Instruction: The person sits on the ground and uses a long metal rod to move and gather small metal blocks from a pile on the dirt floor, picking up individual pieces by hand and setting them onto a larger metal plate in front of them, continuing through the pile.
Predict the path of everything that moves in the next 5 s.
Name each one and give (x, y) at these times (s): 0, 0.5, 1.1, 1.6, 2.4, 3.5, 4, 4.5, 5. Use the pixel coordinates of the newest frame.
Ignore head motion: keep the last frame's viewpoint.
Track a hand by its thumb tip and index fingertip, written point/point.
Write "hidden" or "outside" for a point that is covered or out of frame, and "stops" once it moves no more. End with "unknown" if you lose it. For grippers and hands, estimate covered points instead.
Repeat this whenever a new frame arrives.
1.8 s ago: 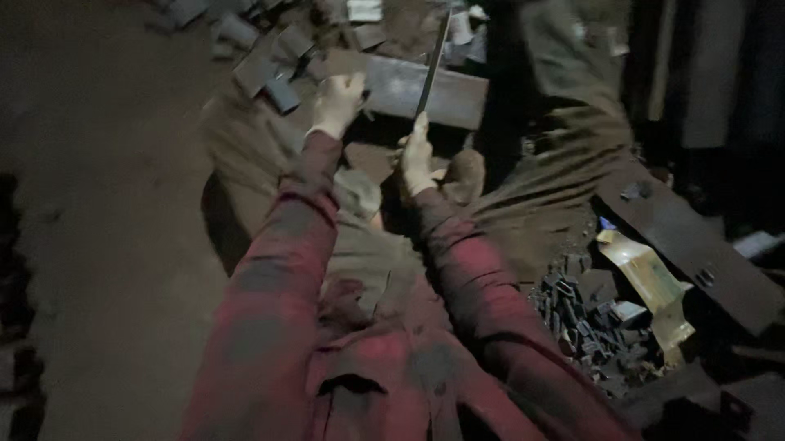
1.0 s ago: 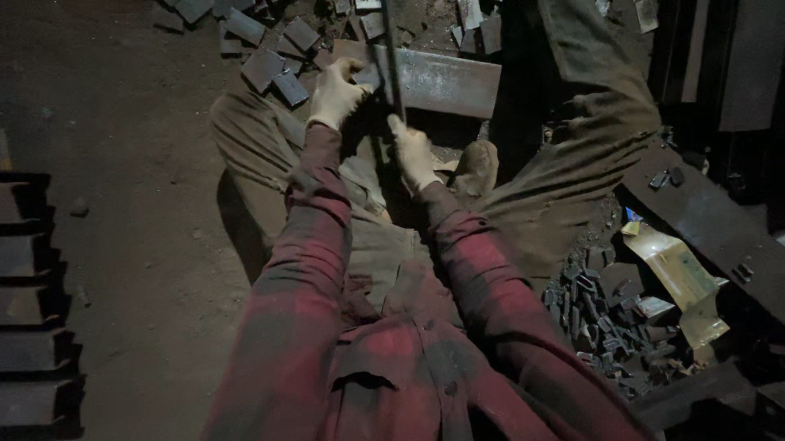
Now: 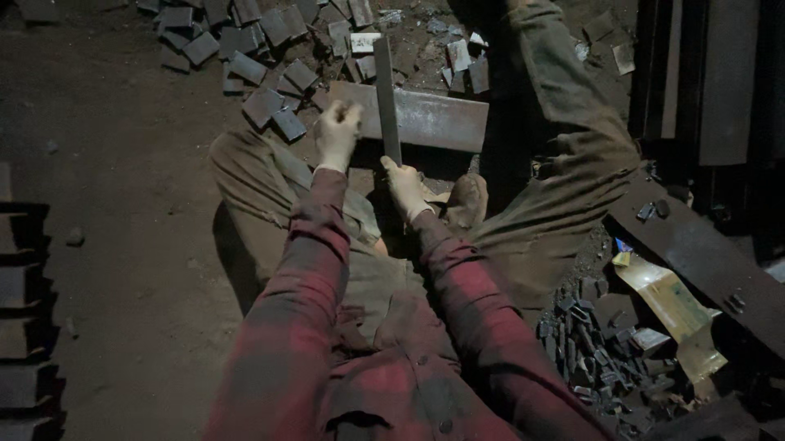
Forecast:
long flat metal rod: (386, 100) (383, 101) (390, 100) (388, 97) (384, 106) (383, 102) (382, 95) (399, 64) (434, 47)
small metal block: (348, 110) (363, 117) (368, 109) (381, 107) (357, 117) (370, 110) (365, 113) (366, 121) (372, 98)
left hand: (361, 100)/(352, 112) (375, 124)/(364, 135) (377, 132)/(343, 90) (388, 113)/(382, 102) (367, 114)/(359, 129) (371, 112)/(364, 115) (368, 113)/(361, 126) (369, 116)/(366, 124) (383, 93)/(368, 102)
right hand: (381, 153)/(378, 172) (383, 157)/(392, 174) (382, 158)/(386, 175) (383, 153)/(380, 169) (385, 157)/(383, 169) (396, 139)/(401, 146) (392, 145)/(394, 138) (408, 120)/(403, 155) (423, 115)/(414, 159)

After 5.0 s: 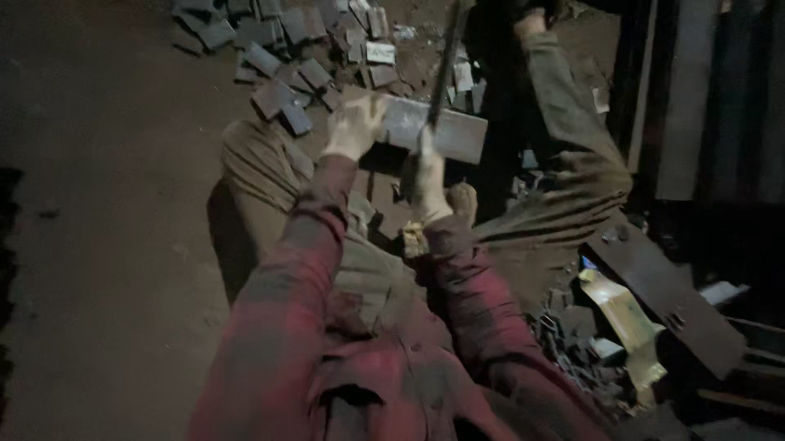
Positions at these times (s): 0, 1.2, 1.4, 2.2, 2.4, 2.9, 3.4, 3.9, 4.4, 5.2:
long flat metal rod: (444, 67) (427, 117) (425, 118) (427, 106) (419, 87) (417, 101) (412, 106) (416, 91) (452, 93) (426, 105)
small metal block: hidden (353, 16) (370, 25) (389, 122) (394, 119) (377, 119) (387, 119) stops
left hand: (389, 103)/(373, 109) (363, 79)/(365, 48) (367, 72)/(373, 45) (385, 124)/(377, 128) (388, 134)/(372, 110) (384, 119)/(373, 119) (389, 112)/(378, 126) stops
right hand: (426, 127)/(413, 166) (409, 168)/(399, 183) (407, 166)/(398, 181) (423, 156)/(405, 180) (424, 152)/(414, 178) (416, 160)/(406, 175) (420, 153)/(406, 182) (413, 154)/(408, 148) (426, 148)/(415, 155) (406, 154)/(402, 149)

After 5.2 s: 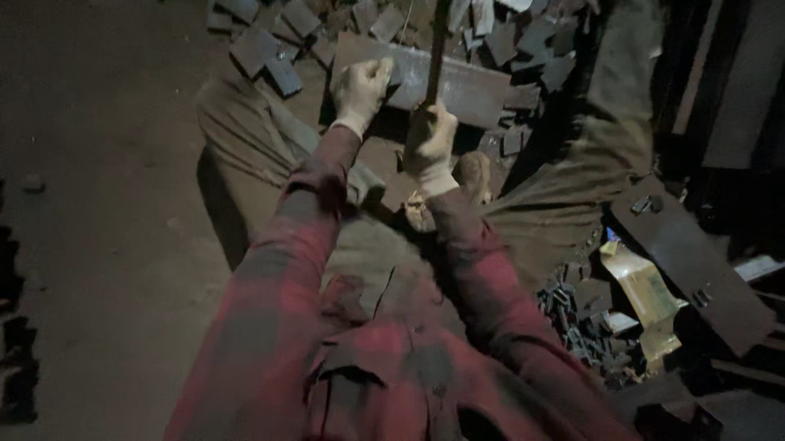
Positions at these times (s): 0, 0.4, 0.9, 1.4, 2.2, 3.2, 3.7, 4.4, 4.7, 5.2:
long flat metal rod: (438, 51) (427, 53) (438, 45) (433, 48) (422, 62) (483, 76) (447, 74) (571, 55) (514, 75) (460, 72)
small metal block: (391, 74) (390, 73) (382, 67) (392, 71) (401, 80) (379, 82) (374, 80) outside hidden hidden
left hand: (393, 57)/(379, 78) (394, 54)/(383, 72) (386, 76)/(366, 36) (394, 83)/(394, 64) (398, 81)/(401, 71) (383, 72)/(376, 80) (379, 69)/(368, 82) outside outside outside
right hand: (414, 113)/(410, 106) (416, 106)/(415, 102) (432, 102)/(404, 134) (420, 110)/(412, 128) (419, 108)/(418, 128) (432, 115)/(432, 136) (412, 122)/(410, 131) (465, 98)/(457, 117) (463, 94)/(443, 109) (408, 119)/(398, 129)

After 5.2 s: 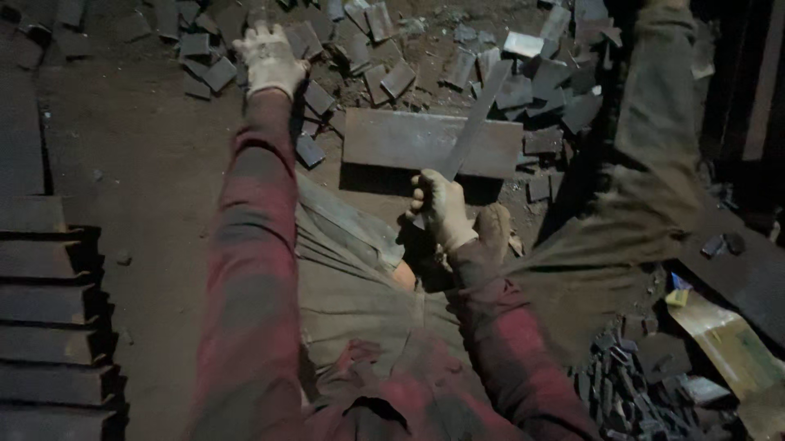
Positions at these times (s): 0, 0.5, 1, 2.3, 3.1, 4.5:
long flat metal rod: (476, 120) (476, 117) (476, 98) (420, 130) (416, 135) (429, 115)
small metal block: (260, 25) (359, 115) (401, 143) (394, 121) (383, 129) (392, 135)
left hand: (312, 60)/(276, 18) (357, 109)/(358, 110) (402, 132)/(395, 140) (395, 129)/(388, 140) (393, 128)/(382, 142) (383, 122)/(372, 138)
right hand: (428, 170)/(419, 181) (437, 170)/(430, 186) (439, 156)/(436, 171) (416, 183)/(418, 183) (412, 168)/(414, 170) (415, 174)/(405, 175)

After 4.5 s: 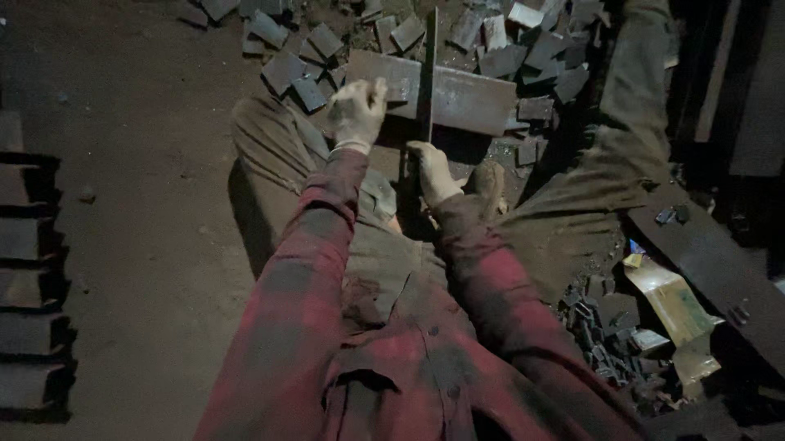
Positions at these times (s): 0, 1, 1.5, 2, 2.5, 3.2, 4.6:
long flat metal rod: (430, 76) (429, 72) (415, 73) (423, 81) (486, 80) (465, 63) (418, 76)
small metal block: (392, 92) (386, 88) (384, 83) (375, 82) hidden hidden hidden
small metal block: hidden hidden hidden hidden hidden (322, 61) (383, 101)
left hand: (385, 76)/(371, 93) (386, 81)/(377, 97) (391, 82)/(387, 96) (384, 77)/(377, 95) (339, 17)/outside (325, 57)/(311, 60) (385, 94)/(363, 73)
right hand: (411, 133)/(399, 136) (428, 132)/(432, 133) (418, 128)/(424, 139) (419, 135)/(418, 149) (448, 129)/(437, 149) (458, 124)/(433, 144) (417, 121)/(412, 151)

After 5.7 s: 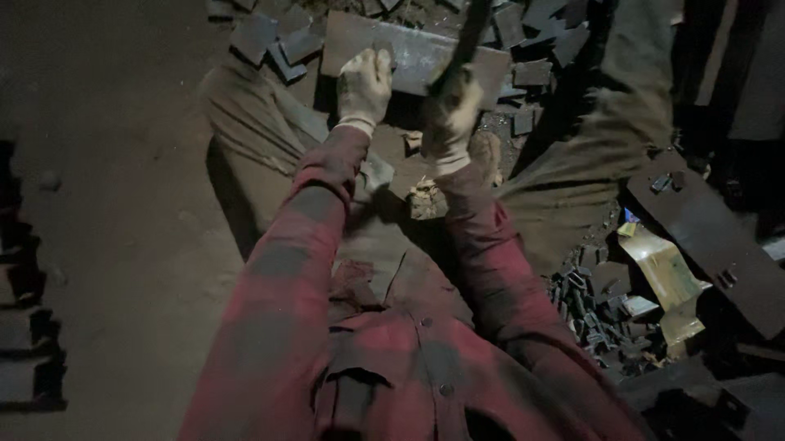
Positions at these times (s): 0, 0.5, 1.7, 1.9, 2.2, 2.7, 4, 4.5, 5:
long flat metal rod: (469, 37) (482, 45) (483, 31) (434, 50) (433, 45) (434, 49) (424, 47) (431, 38) (468, 35)
small metal block: hidden hidden hidden hidden (297, 24) (359, 45) (391, 57) stops
left hand: (388, 46)/(380, 60) (387, 40)/(380, 55) (327, 12)/outside (317, 22)/outside (309, 50)/(309, 34) (361, 36)/(353, 40) (391, 43)/(384, 57) (389, 45)/(379, 64) (391, 45)/(384, 57)
right hand: (431, 82)/(426, 79) (449, 67)/(437, 62) (444, 96)/(433, 107) (415, 109)/(409, 127) (413, 113)/(409, 129) (415, 109)/(411, 129) (409, 95)/(415, 119) (415, 81)/(418, 102) (435, 79)/(427, 91)

